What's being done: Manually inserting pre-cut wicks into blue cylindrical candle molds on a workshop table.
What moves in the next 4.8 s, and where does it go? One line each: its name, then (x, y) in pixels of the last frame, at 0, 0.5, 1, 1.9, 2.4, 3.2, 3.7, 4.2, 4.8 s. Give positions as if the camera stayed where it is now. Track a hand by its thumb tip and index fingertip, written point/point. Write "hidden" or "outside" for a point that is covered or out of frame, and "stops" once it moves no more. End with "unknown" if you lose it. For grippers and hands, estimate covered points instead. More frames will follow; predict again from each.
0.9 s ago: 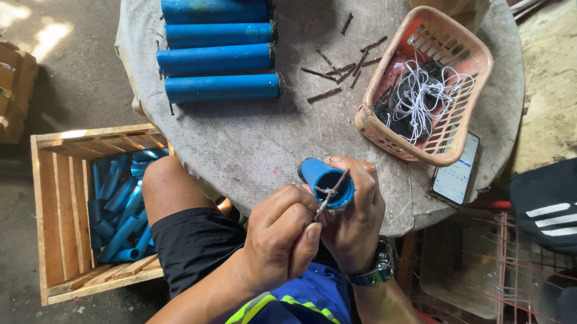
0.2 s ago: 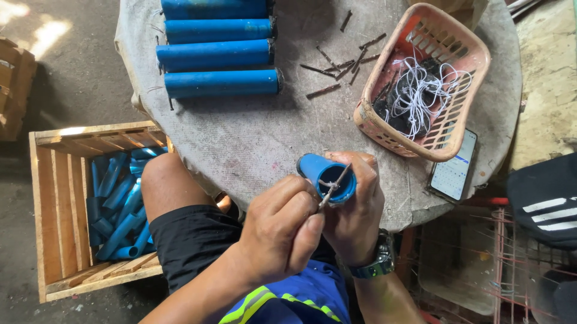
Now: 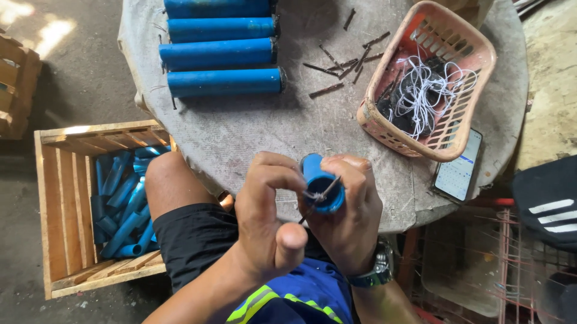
blue cylindrical candle mold: (320, 183) (318, 190) (331, 180) (336, 182) (384, 179) (343, 197) (344, 201) (335, 193) (243, 122)
thin metal wick pin: (324, 194) (328, 195) (348, 183) (351, 193) (459, 180) (431, 190) (413, 196) hidden hidden
left hand: (291, 243)/(300, 188) (322, 237)/(326, 183) (341, 212)/(313, 222) (335, 227)/(320, 225) (317, 219)/(304, 158) (290, 200)/(289, 173) (300, 212)/(302, 177) (292, 219)/(282, 151) (232, 136)/(235, 113)
right hand: (300, 184)/(330, 166) (310, 215)/(329, 185) (317, 180)/(344, 162) (318, 192)/(347, 164) (435, 172)/(416, 151) (322, 203)/(315, 174) (332, 216)/(315, 178) (318, 210)/(321, 166) (301, 185)/(306, 132)

